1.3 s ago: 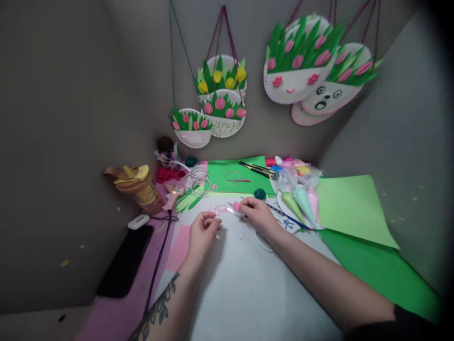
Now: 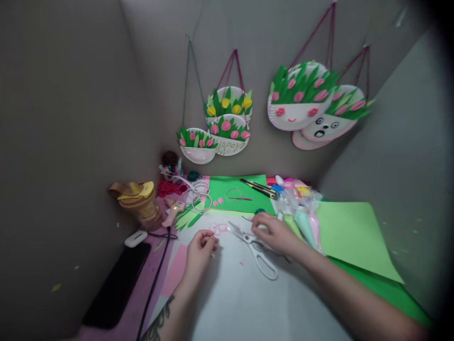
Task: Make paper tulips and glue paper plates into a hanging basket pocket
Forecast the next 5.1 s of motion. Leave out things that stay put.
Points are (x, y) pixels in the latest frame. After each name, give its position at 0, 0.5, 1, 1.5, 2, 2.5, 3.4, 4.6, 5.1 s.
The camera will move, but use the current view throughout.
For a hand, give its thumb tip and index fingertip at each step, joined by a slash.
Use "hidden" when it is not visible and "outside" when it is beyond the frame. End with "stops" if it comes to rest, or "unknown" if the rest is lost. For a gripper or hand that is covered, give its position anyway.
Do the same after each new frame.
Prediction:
whole white paper plate: (285, 227) (285, 227) (285, 227) (285, 227) (287, 228) (289, 221) (309, 217) hidden (191, 231)
bunch of pastel piping bags: (301, 218) (301, 218) (301, 218) (301, 218) (301, 218) (304, 210) (320, 207) (308, 222) (308, 222)
left hand: (214, 237)/(212, 236) (231, 249)/(227, 246) (282, 241)/(287, 242) (283, 222)/(286, 223) (286, 219)/(279, 219) unknown
right hand: (253, 227)/(252, 232) (333, 230)/(334, 224) (323, 219)/(318, 211) (316, 245)/(310, 236) (313, 241)/(310, 232) (296, 228)/(316, 209) (312, 225)/(334, 210) (282, 208)/(277, 206) (305, 215)/(310, 227)

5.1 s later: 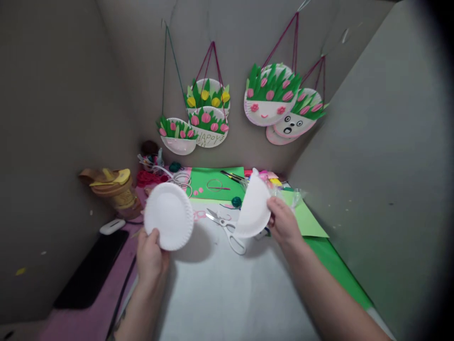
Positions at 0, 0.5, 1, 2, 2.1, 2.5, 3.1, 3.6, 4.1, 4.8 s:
white scissors: (226, 225) (231, 228) (226, 224) (227, 201) (233, 199) stops
whole white paper plate: (169, 217) (191, 220) (191, 220) (190, 221) (195, 223) (221, 224) (227, 219) (217, 215) stops
half white paper plate: (253, 207) (208, 221) hidden hidden hidden hidden (220, 215) (223, 222) (223, 254) (225, 277)
left hand: (163, 227)/(158, 218) (178, 233)/(171, 221) unknown
right hand: (267, 199)/(271, 208) (235, 234)/(237, 238) (229, 239)/(228, 221) (229, 195)/(232, 194) (231, 196)/(232, 197) (238, 219)/(241, 222) (240, 217)/(239, 212) (244, 225)/(240, 225) (238, 236)/(236, 224) (231, 240)/(236, 244)

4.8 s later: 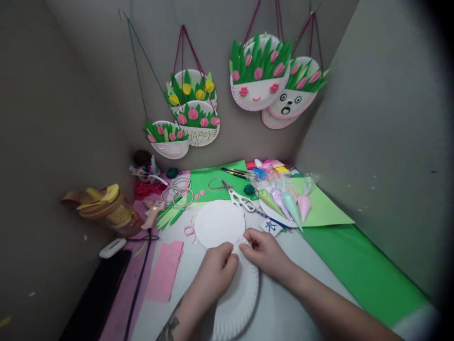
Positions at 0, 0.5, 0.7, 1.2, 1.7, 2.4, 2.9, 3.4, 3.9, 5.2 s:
half white paper plate: (240, 292) (241, 294) (241, 294) (237, 282) (239, 276) (239, 273) (237, 268) (234, 258) (231, 243) (202, 228)
left hand: (234, 254)/(228, 264) (235, 256)/(232, 268) (234, 255)/(231, 267) (229, 250)/(226, 261) (229, 247)/(225, 260) (228, 245)/(231, 252) (226, 246)/(229, 249) (225, 244)/(226, 245) (232, 246)/(232, 247) (210, 235)/(212, 232)
right hand: (242, 245)/(248, 249) (240, 246)/(242, 251) (241, 245)/(240, 248) (239, 244)/(235, 235) (240, 244)/(237, 234) (242, 243)/(238, 233) (240, 244)/(237, 234) (241, 243)/(238, 234) (239, 242)/(237, 233) (219, 227)/(215, 225)

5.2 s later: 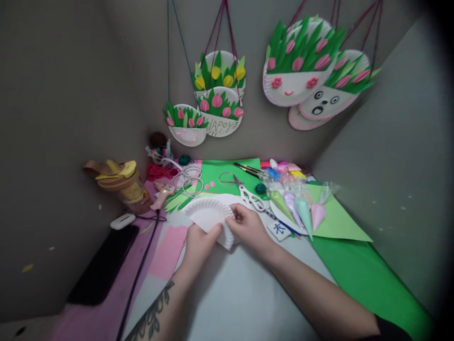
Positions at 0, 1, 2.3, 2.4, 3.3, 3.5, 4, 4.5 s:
left hand: (218, 225)/(220, 223) (220, 228)/(223, 232) (220, 224)/(221, 224) (220, 224)/(220, 222) (218, 225)/(219, 225) (216, 225)/(217, 221) (217, 226)/(219, 221) (220, 227)/(222, 219)
right hand: (229, 219)/(224, 216) (228, 221)/(226, 214) (227, 223)/(226, 218) (227, 223)/(225, 218) (223, 226)/(222, 220) (224, 223)/(226, 225) (229, 221)/(231, 227) (231, 219)/(234, 226)

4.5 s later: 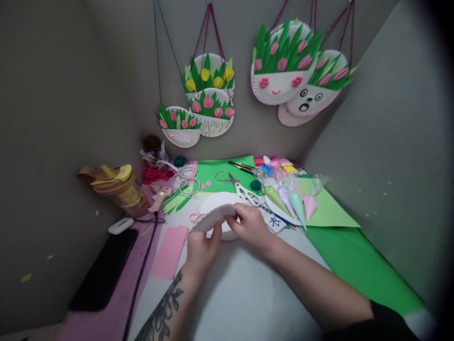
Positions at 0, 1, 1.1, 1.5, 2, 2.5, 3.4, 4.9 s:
half white paper plate: (214, 217) (219, 220) (222, 220) (227, 222) (228, 227) (229, 229) (222, 226) (211, 218)
left hand: (218, 223)/(219, 216) (222, 227)/(225, 229) (222, 228)/(226, 229) (224, 233)/(230, 235) (225, 239)/(232, 241) (226, 238)/(232, 237) (227, 232)/(227, 239) (222, 224)/(223, 221)
right hand: (228, 215)/(231, 222) (235, 213)/(228, 213) (234, 214)/(228, 212) (235, 215)/(228, 213) (236, 220)/(227, 226) (234, 219)/(224, 221) (237, 214)/(227, 217) (231, 212)/(231, 214)

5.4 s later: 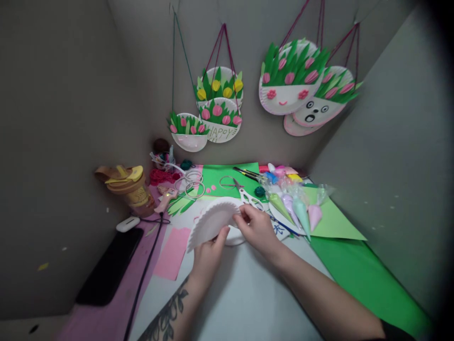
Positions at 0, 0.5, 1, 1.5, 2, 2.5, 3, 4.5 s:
half white paper plate: (213, 222) (209, 221) (210, 222) (213, 220) (219, 221) (224, 226) (223, 227) (234, 257)
left hand: (224, 228)/(224, 226) (220, 225)/(220, 229) (221, 223)/(222, 230) (219, 225)/(220, 224) (220, 228)/(221, 224) (225, 231)/(225, 233) (227, 231)/(229, 233) (233, 243)/(234, 245)
right hand: (236, 215)/(238, 220) (233, 218)/(232, 219) (232, 220)/(234, 221) (233, 219)/(236, 222) (234, 217)/(235, 221) (235, 218)/(233, 217) (235, 222)/(231, 224) (230, 222)/(231, 222)

